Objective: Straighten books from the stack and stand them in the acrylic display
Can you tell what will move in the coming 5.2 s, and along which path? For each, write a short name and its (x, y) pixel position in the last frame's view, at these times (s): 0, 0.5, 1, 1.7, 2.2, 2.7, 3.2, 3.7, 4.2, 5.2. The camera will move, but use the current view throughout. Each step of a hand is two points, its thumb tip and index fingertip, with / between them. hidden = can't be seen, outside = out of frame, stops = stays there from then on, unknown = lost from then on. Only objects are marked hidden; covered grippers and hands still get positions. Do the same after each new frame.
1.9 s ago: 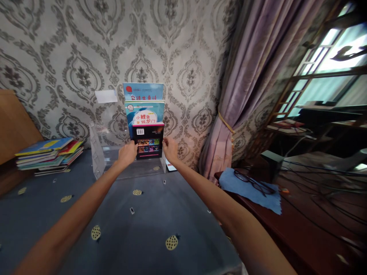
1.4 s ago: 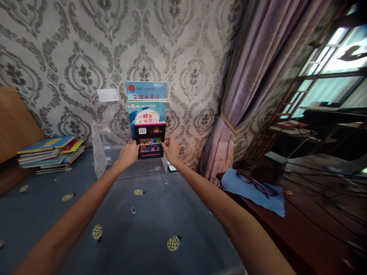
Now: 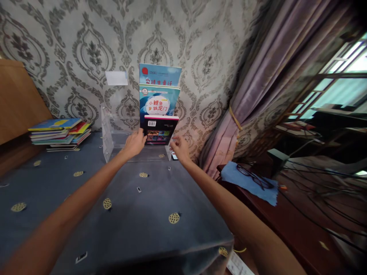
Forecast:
blue book with yellow patch: (56, 124) (56, 124) (56, 124) (59, 122) (59, 123) (55, 126) (50, 130) (48, 137) (47, 147) (52, 166)
left hand: (145, 137)/(143, 133) (131, 169)/(134, 163) (106, 168)/(108, 169) (71, 130)/(70, 128) (71, 126)/(70, 127) (54, 134)/(57, 130) (59, 140)/(59, 131) (55, 153)/(55, 141) (56, 161)/(55, 151) (53, 157)/(47, 157)
right hand: (169, 142)/(170, 140) (138, 174)/(134, 173) (131, 178)/(127, 179) stops

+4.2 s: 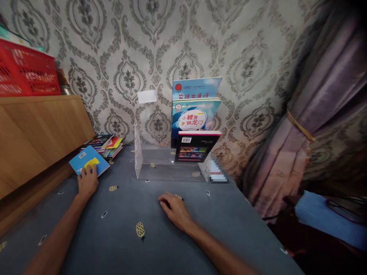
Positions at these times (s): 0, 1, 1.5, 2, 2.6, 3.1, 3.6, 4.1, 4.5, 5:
blue book with yellow patch: (89, 162) (92, 178) (96, 182) (100, 188) (105, 200) (111, 211) (117, 219) (125, 223) (140, 226) (155, 223)
left hand: (95, 175)/(95, 165) (93, 171)/(88, 170) (96, 175)/(91, 174) (99, 182)/(98, 176) (106, 193)/(109, 181) (112, 201)/(116, 187) (118, 208)/(123, 192) (127, 212)/(133, 195) (143, 215)/(150, 196) (159, 212)/(163, 196)
right hand: (162, 202)/(157, 202) (162, 203)/(157, 203) (161, 203)/(156, 202) (162, 204)/(156, 203) (162, 202)/(158, 202) (168, 200)/(164, 198) (173, 198)/(169, 197) (173, 198)/(169, 197) (171, 197)/(168, 196) (174, 198)/(169, 193)

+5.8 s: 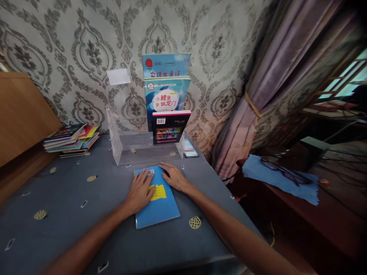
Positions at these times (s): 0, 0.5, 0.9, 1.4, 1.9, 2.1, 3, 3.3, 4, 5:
blue book with yellow patch: (155, 194) (159, 191) (169, 194) (170, 196) (168, 195) (165, 195) (152, 196) (151, 198) (149, 200) (148, 201)
left hand: (154, 186)/(153, 174) (163, 183)/(163, 172) (168, 187)/(169, 176) (166, 191)/(172, 178) (167, 190)/(171, 179) (165, 189)/(170, 180) (173, 188)/(168, 183) (173, 188)/(170, 186) (169, 183)/(164, 186) (174, 190)/(167, 186)
right hand: (162, 173)/(157, 165) (171, 171)/(167, 166) (179, 171)/(174, 165) (182, 176)/(175, 169) (182, 177)/(174, 164) (181, 179)/(173, 168) (176, 178)/(173, 173) (174, 180)/(172, 175) (175, 180)/(173, 176) (171, 179)/(172, 177)

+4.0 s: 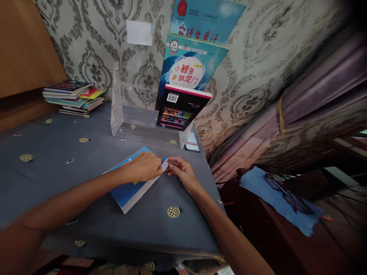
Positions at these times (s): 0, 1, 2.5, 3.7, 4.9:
blue book with yellow patch: (135, 176) (134, 176) (149, 171) (147, 172) (148, 174)
left hand: (160, 166)/(155, 167) (163, 174)/(158, 168) (153, 201)/(157, 190) (150, 173)/(153, 166) (145, 156)/(148, 152)
right hand: (168, 165)/(167, 161) (163, 163)/(166, 161) (160, 178)/(157, 173) (153, 199)/(156, 174) (153, 163)/(158, 152)

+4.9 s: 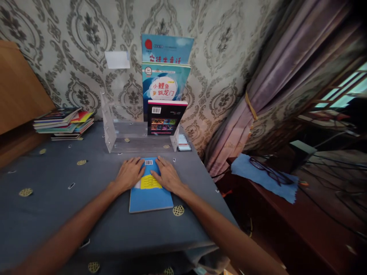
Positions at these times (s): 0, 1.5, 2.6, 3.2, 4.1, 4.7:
left hand: (143, 166)/(145, 161) (142, 167)/(144, 162) (163, 211)/(172, 205) (135, 166)/(140, 161) stops
right hand: (151, 171)/(154, 160) (159, 163)/(154, 159) (155, 168)/(154, 159) (154, 169)/(154, 160) (133, 217)/(124, 208) (159, 218)/(151, 197)

